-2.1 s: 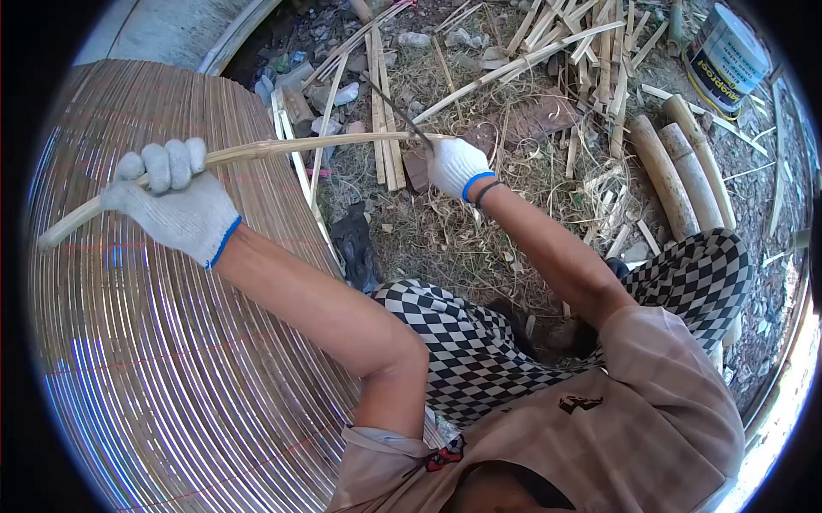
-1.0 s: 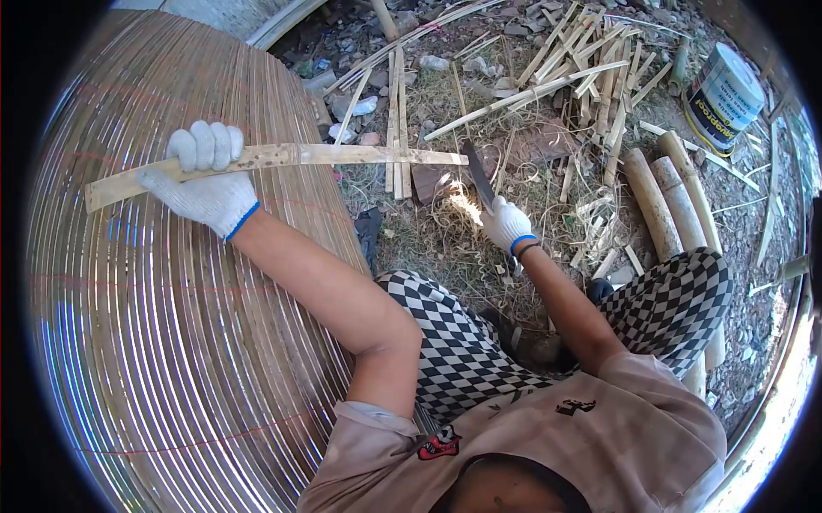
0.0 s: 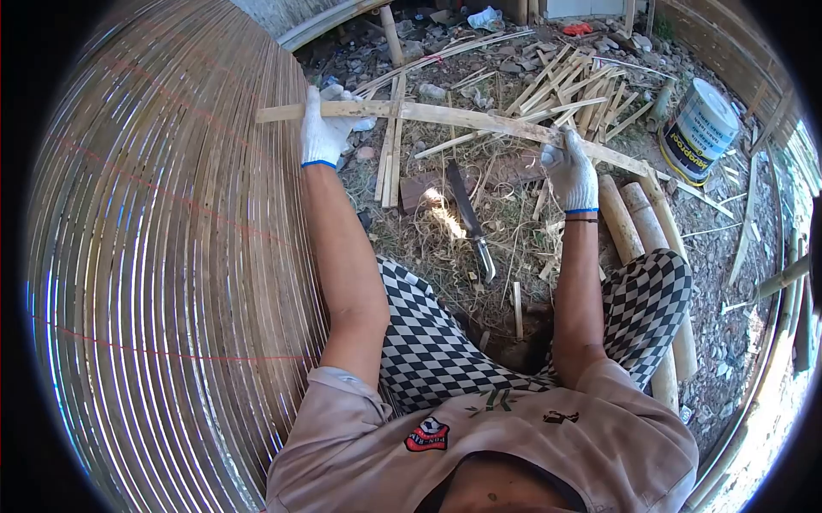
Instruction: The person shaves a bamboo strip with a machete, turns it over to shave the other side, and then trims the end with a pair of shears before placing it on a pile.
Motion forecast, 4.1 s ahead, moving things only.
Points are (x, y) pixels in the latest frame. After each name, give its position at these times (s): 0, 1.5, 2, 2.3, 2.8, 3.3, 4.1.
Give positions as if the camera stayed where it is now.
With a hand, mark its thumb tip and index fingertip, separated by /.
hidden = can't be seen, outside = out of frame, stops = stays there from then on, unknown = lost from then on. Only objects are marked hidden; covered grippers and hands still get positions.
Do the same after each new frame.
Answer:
long speckled bamboo strip: (475, 121) (323, 111) (283, 124) (296, 132) (300, 144) (306, 153) (315, 146)
machete: (470, 219) (470, 219) (470, 205) (460, 177) (421, 168) (433, 180) (437, 172)
left hand: (307, 87)/(336, 90) (305, 58)/(319, 59) (240, 96)/(265, 93) (250, 103)/(270, 106) (245, 120)/(267, 127) (239, 131)/(264, 136) (252, 117)/(270, 137)
right hand: (572, 134)/(562, 126) (473, 224)/(494, 209) (481, 237)/(481, 234) (457, 213)/(459, 211) (440, 213)/(448, 205) (444, 216)/(451, 209) (445, 207)/(450, 200)

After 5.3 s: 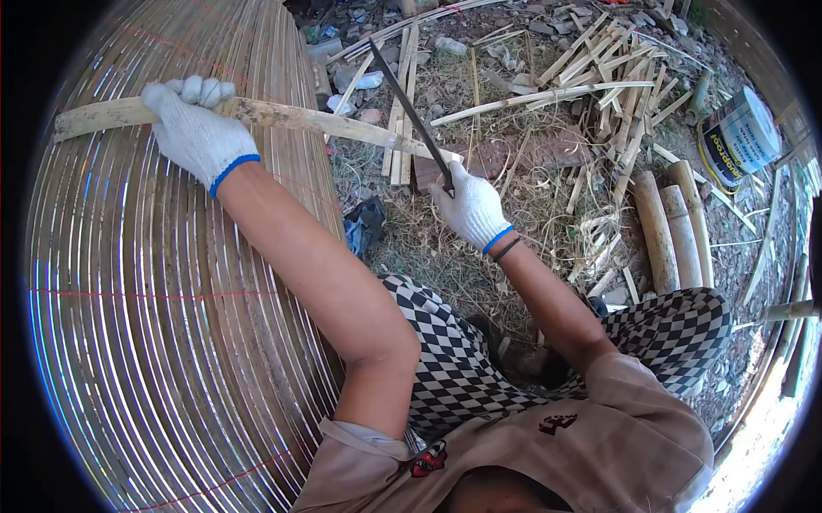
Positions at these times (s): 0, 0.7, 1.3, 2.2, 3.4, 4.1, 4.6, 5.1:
long speckled bamboo strip: (257, 112) (272, 106) (305, 100) (293, 116) (289, 120) stops
machete: (419, 124) (416, 121) (409, 117) (399, 122) (399, 121) (420, 125) (413, 134) (402, 131)
left hand: (161, 86)/(186, 87) (180, 72)/(196, 87) (185, 66)/(207, 67) (175, 100)/(193, 95) (175, 114)/(179, 108) (170, 101)/(191, 95) (165, 120)/(187, 114) (170, 117)/(195, 106)
right hand: (435, 187)/(450, 177) (426, 177)/(432, 158) (421, 195)/(427, 180) (421, 195)/(428, 177) (422, 193)/(431, 180) (427, 170)/(433, 156) (417, 181)/(424, 169) (410, 184)/(416, 171)

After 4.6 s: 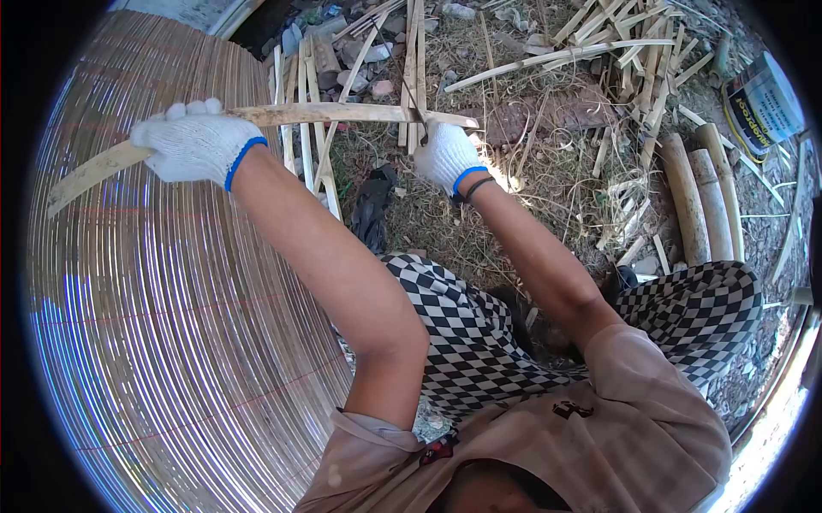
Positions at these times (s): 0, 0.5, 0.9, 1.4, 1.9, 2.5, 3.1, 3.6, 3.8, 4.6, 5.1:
long speckled bamboo strip: (267, 115) (268, 110) (274, 129) (275, 133) (271, 123) (264, 121) (231, 131) (150, 207) (176, 136) (338, 190) (412, 186)
machete: (414, 103) (401, 101) (382, 100) (385, 95) (416, 98) (395, 93) (483, 134) (510, 97) (488, 27) (433, 18) (349, 142)
left hand: (142, 131)/(163, 121) (146, 128)/(170, 111) (150, 156)/(167, 140) (155, 162)/(171, 149) (142, 153)/(176, 135) (129, 159)/(171, 130) (99, 194)/(134, 130) (57, 287)/(90, 270) (61, 250)/(105, 195) (121, 399)/(212, 320) (186, 406)/(284, 349)
right hand: (422, 152)/(430, 139) (413, 155)/(420, 140) (412, 167)/(420, 152) (412, 163)/(419, 148) (430, 155)/(437, 144) (419, 159)/(431, 147) (490, 181)/(497, 173) (528, 166)/(533, 157) (515, 127)/(529, 116) (538, 109)/(529, 74) (483, 184)/(502, 166)

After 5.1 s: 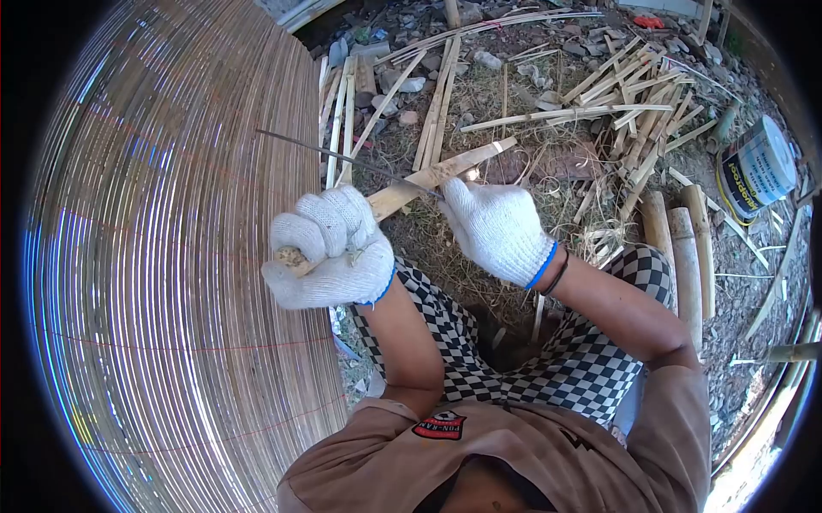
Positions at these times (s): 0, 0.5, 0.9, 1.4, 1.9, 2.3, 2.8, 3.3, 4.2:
long speckled bamboo strip: (396, 196) (386, 195) (385, 191) (395, 195) (408, 190) stops
machete: (372, 168) (392, 153) (377, 162) (379, 166) (406, 142) (401, 152) (444, 143) (411, 145) (401, 159)
left hand: (258, 274)/(320, 261) (263, 255)/(315, 253) (266, 248)/(315, 248) (287, 278)/(335, 263) (284, 253)/(338, 259) (282, 244)/(340, 257) (288, 244)/(345, 258) (270, 246)/(324, 250) (276, 274)/(326, 258)
right hand: (451, 207)/(465, 197) (445, 193)/(457, 188) (441, 202)/(451, 194) (449, 203)/(461, 195) (459, 194)/(467, 188) (458, 200)/(468, 192) (482, 190)/(490, 182) (461, 191)/(470, 185) (455, 197)/(467, 190)

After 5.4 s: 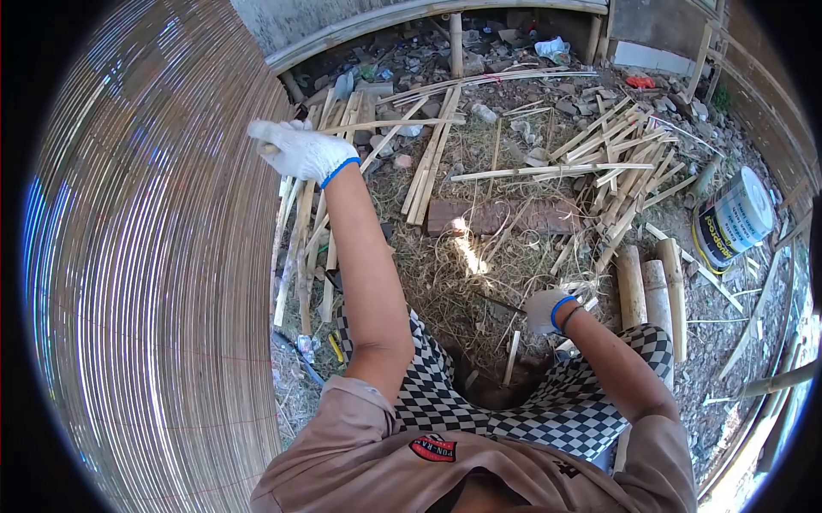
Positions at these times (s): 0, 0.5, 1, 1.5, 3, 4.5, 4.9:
long speckled bamboo strip: (362, 126) (379, 135) (373, 152) (465, 157) (436, 157) (430, 137) (430, 137)
left hand: (246, 129)/(276, 125) (324, 104)/(346, 114) (156, 206)/(194, 199) (271, 160)/(281, 159) (319, 192)/(334, 182) (564, 157)/(552, 149) (566, 159)/(557, 157)
right hand: (538, 324)/(538, 320) (537, 316)/(536, 310) (543, 204)/(558, 201) (661, 173)/(641, 171) (688, 203)/(680, 221) (576, 256)/(587, 250) (588, 256)/(594, 249)

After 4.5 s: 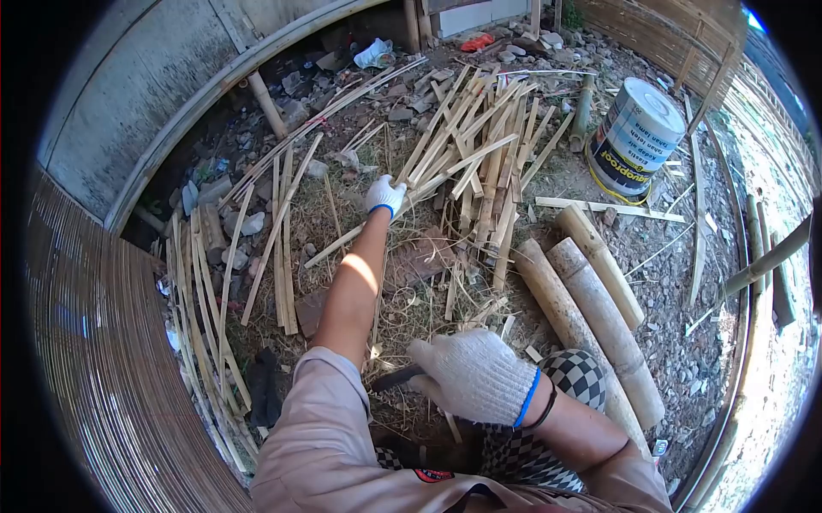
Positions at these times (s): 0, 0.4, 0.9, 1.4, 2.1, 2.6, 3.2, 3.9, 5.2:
thick pale bamboo strip: (430, 131) (430, 131) (436, 134) (445, 129) (430, 126) (389, 265) (319, 192) (186, 333) (124, 377)
left hand: (405, 184)/(390, 179) (409, 182)/(400, 183) (415, 176)/(395, 168) (414, 166)/(405, 173) (362, 161)/(361, 163) (362, 347)/(355, 330) (224, 266)/(238, 242) (79, 292)/(94, 304) unknown
right hand: (417, 381)/(432, 361) (433, 374)/(442, 353) (431, 376)/(440, 355) (443, 371)/(455, 352) (429, 345)/(449, 328) (369, 248)/(365, 260) (367, 287)/(390, 288) (368, 334)/(371, 297) (422, 315)/(427, 296)

